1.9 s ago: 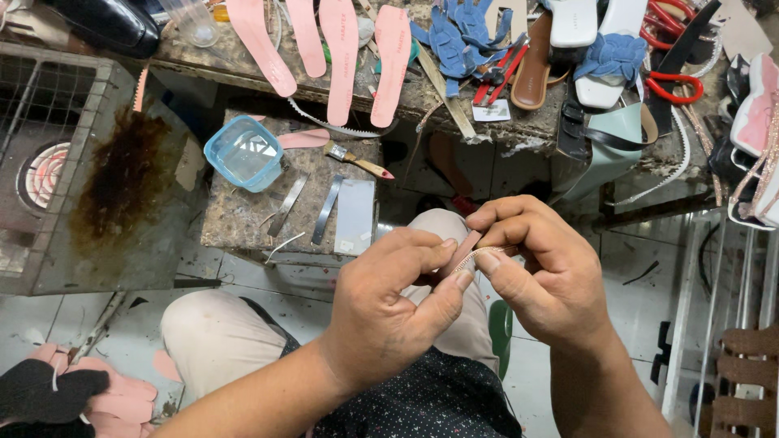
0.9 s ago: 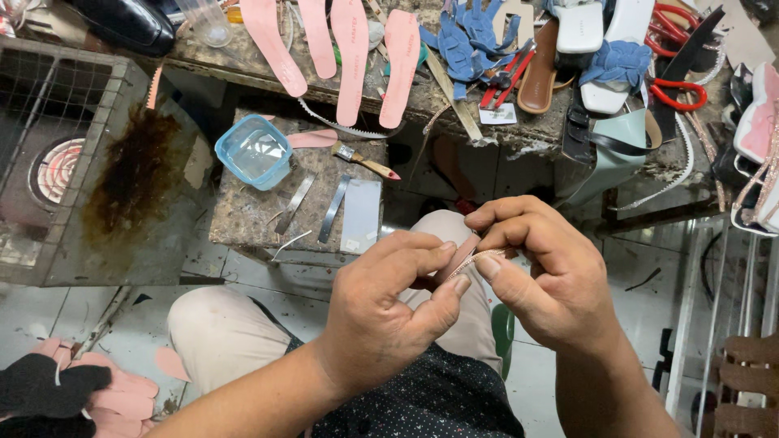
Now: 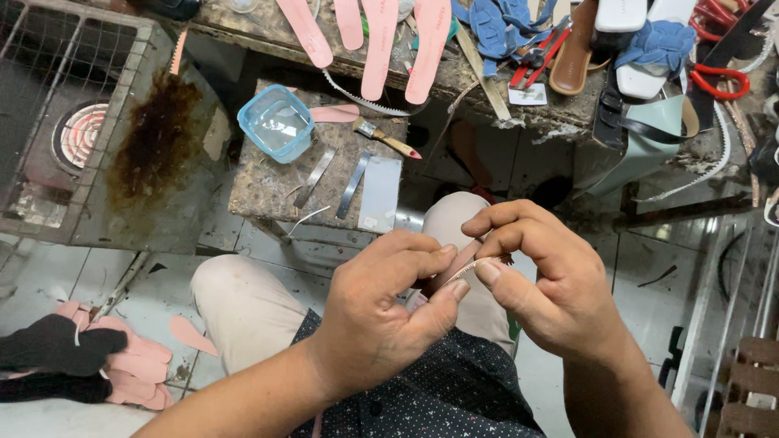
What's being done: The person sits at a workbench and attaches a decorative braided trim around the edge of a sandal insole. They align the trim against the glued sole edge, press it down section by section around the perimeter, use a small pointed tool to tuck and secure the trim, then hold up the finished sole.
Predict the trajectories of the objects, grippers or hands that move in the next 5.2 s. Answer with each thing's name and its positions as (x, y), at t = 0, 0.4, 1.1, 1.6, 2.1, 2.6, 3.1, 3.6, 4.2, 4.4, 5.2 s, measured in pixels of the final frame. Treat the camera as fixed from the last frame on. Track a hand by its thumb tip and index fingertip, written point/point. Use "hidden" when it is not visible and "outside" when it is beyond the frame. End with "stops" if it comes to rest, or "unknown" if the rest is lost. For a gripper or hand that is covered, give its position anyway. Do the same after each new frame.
pink sandal insole: (454, 265) (444, 276) (430, 284) (418, 292) (414, 292) (428, 289) (431, 286) (431, 284) (426, 289) stops
pink serrated trim strip: (471, 264) (461, 276) (445, 283) (436, 292) (438, 294) (444, 292) (450, 288) (448, 284) (444, 292) (443, 295) (436, 292)
left hand: (460, 290)/(450, 260) (449, 301)/(441, 273) (434, 310)/(424, 279) (425, 314)/(415, 282) (423, 321)/(413, 283) (435, 321)/(432, 269) (434, 317)/(426, 275) (435, 309)/(432, 273) (430, 310)/(421, 280) (431, 312)/(424, 273) (426, 312)/(416, 285)
right hand: (485, 270)/(486, 258) (475, 284)/(474, 273) (458, 289)/(461, 282) (451, 297)/(451, 292) (455, 299)/(453, 292) (450, 304)/(460, 284) (466, 298)/(465, 297) (464, 296)/(465, 284) (460, 303)/(458, 295) (460, 303)/(457, 297) (451, 297)/(454, 293)

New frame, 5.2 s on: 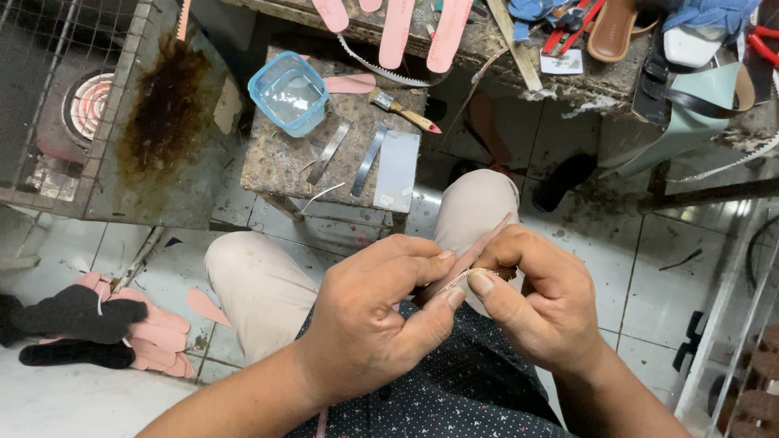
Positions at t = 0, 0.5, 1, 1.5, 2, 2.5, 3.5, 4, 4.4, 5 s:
pink serrated trim strip: (465, 275) (469, 278) (475, 278) (480, 279) (476, 270) (474, 271) (471, 268) (465, 272) stops
left hand: (456, 296)/(445, 267) (456, 296)/(449, 258) (470, 312)/(457, 253) (472, 302)/(463, 252) (467, 295)/(461, 249) (463, 290)/(455, 249) (461, 285)/(451, 256) (457, 288)/(445, 253) (456, 289)/(446, 260) (456, 289)/(444, 263)
right hand: (480, 280)/(482, 276) (490, 288)/(486, 279) (497, 290)/(491, 279) (500, 287)/(486, 288) (493, 280)/(485, 276) (490, 283)/(483, 277) (486, 279)/(485, 269) (482, 285)/(472, 278) (478, 284)/(473, 282) (476, 283)/(475, 287)

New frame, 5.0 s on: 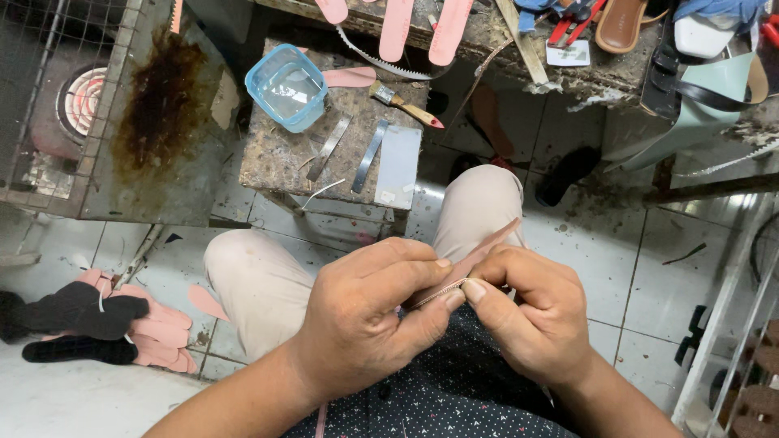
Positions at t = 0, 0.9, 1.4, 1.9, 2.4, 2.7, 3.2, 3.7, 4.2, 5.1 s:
pink sandal insole: (450, 275) (431, 261) (430, 261) (431, 263) (430, 268) (431, 269) (432, 266) (432, 266) (423, 294) (424, 302)
pink serrated trim strip: (460, 282) (443, 274) (435, 272) (434, 276) (433, 283) (433, 280) (431, 280) (430, 280) (428, 302) (425, 311)
left hand: (454, 296)/(442, 270) (416, 290)/(414, 257) (429, 293)/(421, 255) (417, 291)/(417, 253) (427, 301)/(415, 270) (428, 297)/(413, 271) (429, 293)/(411, 270) (431, 290)/(416, 267) (423, 302)/(424, 274) (423, 312)/(421, 295)
right hand: (476, 287)/(475, 291) (467, 284)/(461, 284) (451, 278)/(451, 274) (452, 282)/(454, 277) (451, 286)/(454, 284) (450, 284)/(455, 282) (447, 282)/(453, 280) (444, 279)/(453, 280) (438, 311)/(442, 270) (438, 319)/(445, 289)

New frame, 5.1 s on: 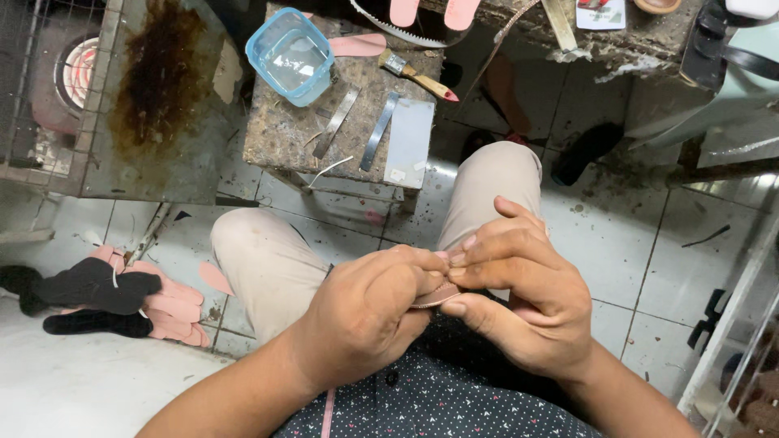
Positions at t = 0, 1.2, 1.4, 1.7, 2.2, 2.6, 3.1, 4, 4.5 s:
pink sandal insole: (436, 292) (449, 239) (450, 238) (449, 238) (453, 239) (453, 239) (453, 238) (457, 229) (459, 231)
pink serrated trim strip: (437, 302) (442, 263) (442, 271) (450, 256) (451, 253) (450, 250) (447, 249) (450, 247) (456, 244)
left hand: (435, 302)/(432, 286) (431, 278)/(430, 230) (431, 276)/(436, 231) (431, 276)/(436, 233) (431, 275)/(435, 236) (429, 271)/(433, 236) (429, 270)/(428, 240) (431, 265)/(416, 264) (444, 274)/(438, 248)
right hand: (451, 309)/(458, 277) (456, 277)/(460, 267) (464, 287)/(466, 280) (465, 265)/(471, 257) (461, 260)/(469, 255) (458, 257)/(467, 255) (452, 257)/(464, 255) (458, 255)/(472, 246) (468, 251)/(479, 237)

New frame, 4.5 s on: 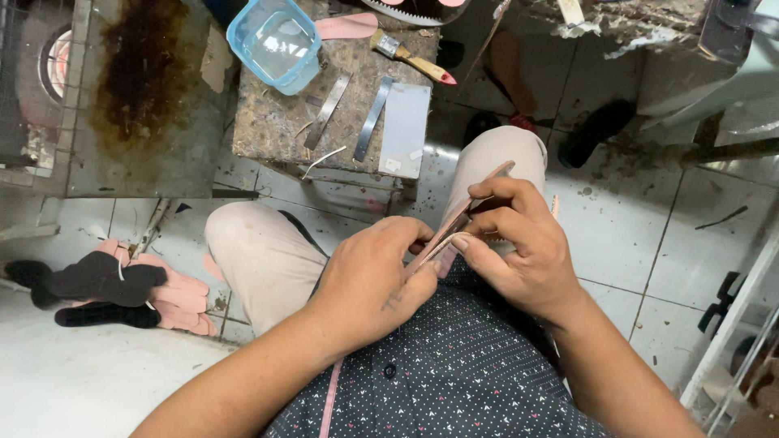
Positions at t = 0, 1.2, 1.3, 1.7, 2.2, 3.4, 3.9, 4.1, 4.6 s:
pink sandal insole: (450, 224) (463, 221) (461, 222) (461, 219) (460, 218) (472, 210) (477, 209) (478, 210) (482, 204)
pink serrated trim strip: (447, 238) (470, 231) (472, 226) (469, 222) (470, 219) (487, 209) (487, 210) (488, 210) (499, 201)
left hand: (433, 271)/(427, 243) (449, 256)/(431, 255) (451, 256)/(432, 251) (454, 250)/(437, 239) (456, 244)/(444, 221) (467, 233)/(452, 228) (477, 229)/(456, 227) (480, 230)/(463, 218) (476, 226)/(461, 219)
right hand: (460, 245)/(472, 230) (483, 238)/(491, 222) (488, 232)/(496, 217) (480, 225)/(490, 212) (478, 223)/(490, 211) (497, 214)/(509, 204) (496, 215)/(507, 204) (497, 215)/(506, 205) (512, 207)/(518, 197)

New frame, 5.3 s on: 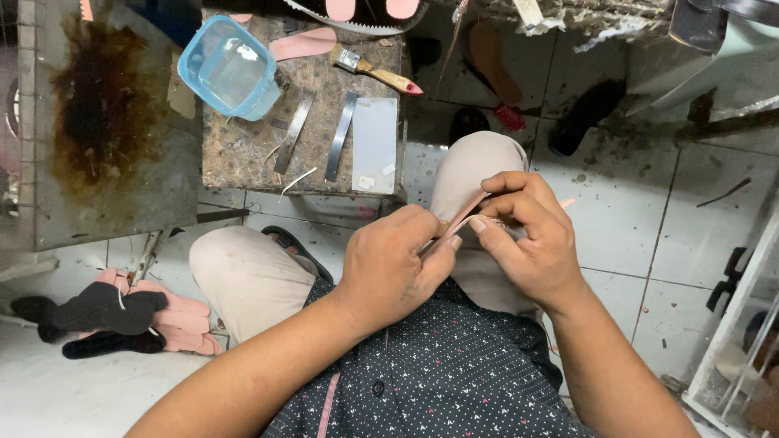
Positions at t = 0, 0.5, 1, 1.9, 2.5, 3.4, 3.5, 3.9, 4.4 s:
pink sandal insole: (454, 223) (454, 221) (455, 219) (476, 215) (612, 219) (631, 210) (632, 211) (626, 220) (636, 217)
pink serrated trim strip: (467, 220) (467, 219) (474, 212) (496, 217) (641, 241) (659, 212) (660, 213) (660, 218) (669, 225)
left hand: (455, 244)/(437, 241) (458, 240)/(436, 238) (456, 239)/(448, 223) (465, 238)/(458, 228) (580, 262)/(580, 238) (626, 255)/(628, 212) (627, 254)/(634, 219) (627, 266)/(631, 218) (622, 257)/(619, 219)
right hand: (477, 224)/(486, 215) (473, 226)/(482, 215) (483, 217)/(491, 210) (507, 231)/(514, 211) (666, 255)/(686, 237) (686, 211)/(709, 201) (682, 211)/(705, 201) (678, 221)/(697, 206) (681, 239)/(720, 210)

